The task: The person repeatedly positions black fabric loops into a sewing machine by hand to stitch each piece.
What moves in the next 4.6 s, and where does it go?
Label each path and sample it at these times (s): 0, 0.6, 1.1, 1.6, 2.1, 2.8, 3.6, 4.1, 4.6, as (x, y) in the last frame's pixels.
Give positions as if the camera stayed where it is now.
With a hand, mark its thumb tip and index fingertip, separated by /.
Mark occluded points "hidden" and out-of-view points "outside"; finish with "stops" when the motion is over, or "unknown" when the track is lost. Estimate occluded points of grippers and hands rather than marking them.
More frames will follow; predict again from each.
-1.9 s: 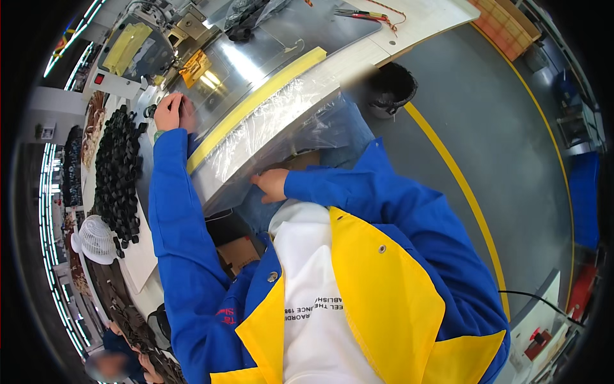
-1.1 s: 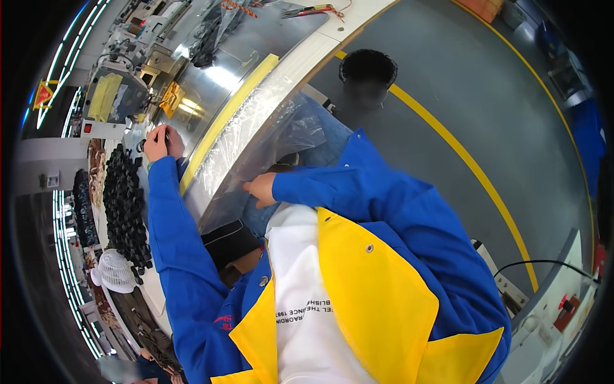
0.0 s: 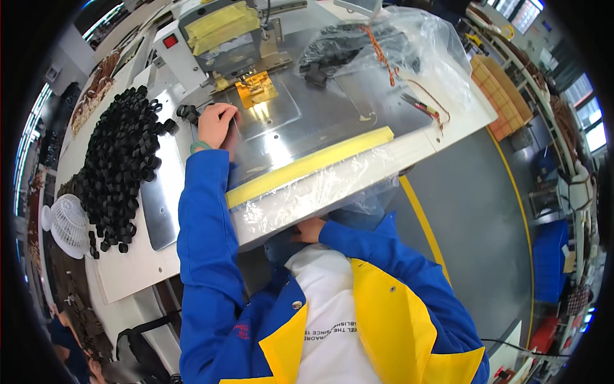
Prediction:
black fabric loop: hidden hidden hidden hidden hidden hidden hidden (328, 83) (308, 87)
black fabric loop: hidden (206, 114) (206, 114) (206, 114) (206, 114) hidden hidden (222, 115) (224, 116)
left hand: (233, 110)/(234, 110) (241, 111)/(240, 115) (237, 116)/(239, 120) (233, 112)/(236, 113) (230, 115)/(233, 114) (229, 116)/(232, 116) (222, 121)/(226, 123) (221, 121)/(226, 122) (231, 125)/(231, 122)
right hand: (294, 243)/(292, 225) (359, 222)/(335, 211) (198, 291)/(146, 294) (316, 289)/(307, 284) (324, 210)/(318, 185) (320, 217)/(313, 193) (344, 175)/(334, 162) (326, 86)/(330, 74) (309, 93)/(299, 81)

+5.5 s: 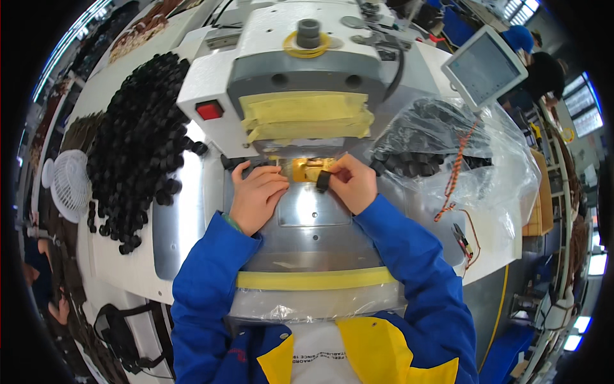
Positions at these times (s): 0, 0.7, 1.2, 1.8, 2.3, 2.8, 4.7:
black fabric loop: (323, 180) (316, 204) (314, 199) (305, 187) (320, 206) (316, 170) (321, 161)
orange braided cord: (457, 168) (451, 154) (512, 232) (481, 260) stops
left hand: (281, 189)/(283, 183) (314, 213)/(321, 194) (317, 207)/(323, 189) (311, 192)/(316, 181) (314, 204)/(318, 186) (303, 169)/(302, 164) (313, 163)/(307, 168)
right hand: (328, 177)/(333, 173) (451, 189)/(462, 178) (552, 205)/(557, 209) outside (325, 215)/(325, 205) (324, 180)/(329, 167) (328, 167)/(334, 156)

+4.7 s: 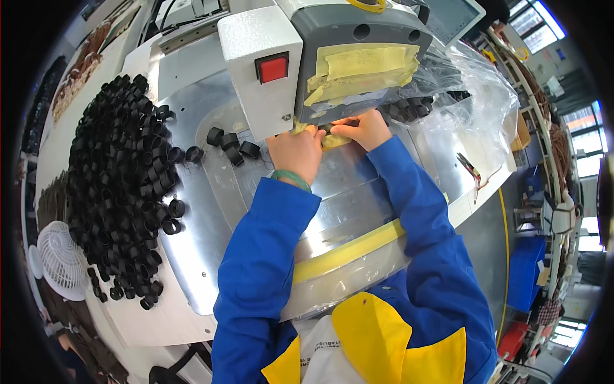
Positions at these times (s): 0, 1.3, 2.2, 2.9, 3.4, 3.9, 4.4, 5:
black fabric loop: (324, 129) (316, 128) (317, 128) (318, 126) (326, 156) (339, 169) (318, 127) (318, 126)
left hand: (319, 132)/(313, 139) (314, 132)/(306, 131) (313, 132)/(305, 134) (315, 130)/(305, 135) (328, 165)/(317, 157) (325, 160)/(326, 153) (317, 136)/(305, 132) (316, 134)/(304, 132)
right hand: (333, 132)/(334, 120) (327, 131)/(330, 124) (326, 132)/(329, 124) (329, 130)/(333, 123) (336, 159)/(335, 147) (339, 179)/(341, 170) (329, 133)/(331, 126) (330, 130)/(332, 123)

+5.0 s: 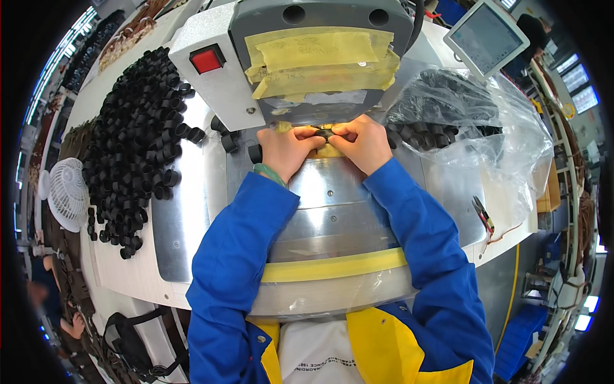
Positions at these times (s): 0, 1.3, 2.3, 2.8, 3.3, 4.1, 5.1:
black fabric loop: (324, 133) (321, 135) (318, 134) (322, 134) (308, 161) (244, 149) (239, 154)
left hand: (320, 141)/(310, 137) (318, 139)/(310, 136) (315, 140)/(307, 136) (317, 139)/(308, 137) (301, 167)/(296, 156) (262, 154)/(264, 142) (334, 159)/(337, 146)
right hand: (335, 139)/(339, 132) (333, 138)/(338, 133) (329, 141)/(336, 136) (332, 140)/(338, 134) (321, 170)/(326, 159) (343, 156)/(343, 152) (343, 164)/(346, 152)

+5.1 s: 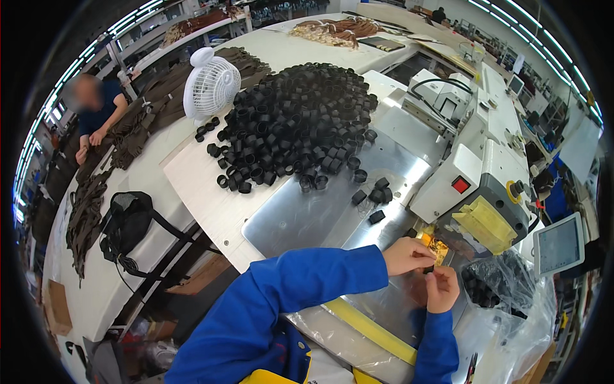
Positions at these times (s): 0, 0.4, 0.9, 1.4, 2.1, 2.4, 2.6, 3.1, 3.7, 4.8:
black fabric loop: (429, 269) (434, 275) (431, 277) (422, 269) (429, 248) (429, 245) (430, 246) (429, 247) (427, 244) (416, 279)
left hand: (428, 268)/(434, 261) (428, 285)/(442, 270) (424, 285)/(436, 271) (410, 271)/(420, 265) (426, 257)/(424, 242) (422, 246)/(419, 238) (422, 246)/(420, 237) (423, 248)/(419, 240) (420, 245)/(417, 238) (424, 258)/(431, 256)
right hand: (429, 275)/(437, 269) (447, 274)/(448, 270) (434, 277)/(437, 273) (419, 272)/(426, 269) (427, 262)/(428, 256) (431, 256)/(437, 250) (431, 254)/(438, 253) (431, 255)/(437, 254) (429, 254)/(435, 253) (411, 278)/(418, 277)

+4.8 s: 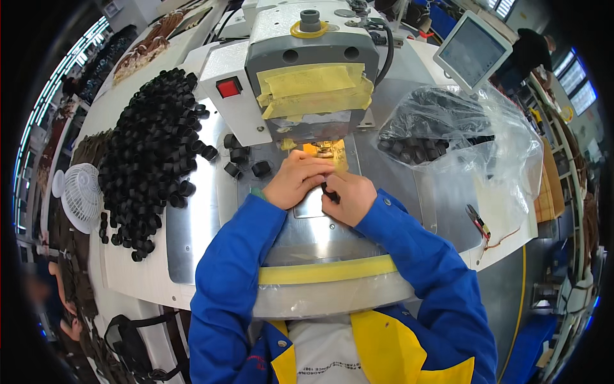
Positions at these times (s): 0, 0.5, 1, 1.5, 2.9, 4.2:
black fabric loop: (330, 193) (322, 153) (323, 151) (323, 152) (324, 153) (256, 166)
left hand: (320, 169)/(324, 162) (317, 158)/(310, 150) (319, 158)/(311, 151) (320, 156)/(312, 153) (318, 156)/(311, 152) (323, 192)/(330, 171)
right hand: (326, 195)/(332, 189) (331, 159)/(335, 153) (332, 156)/(337, 152) (332, 156)/(337, 152) (331, 156)/(336, 149) (328, 172)/(326, 176)

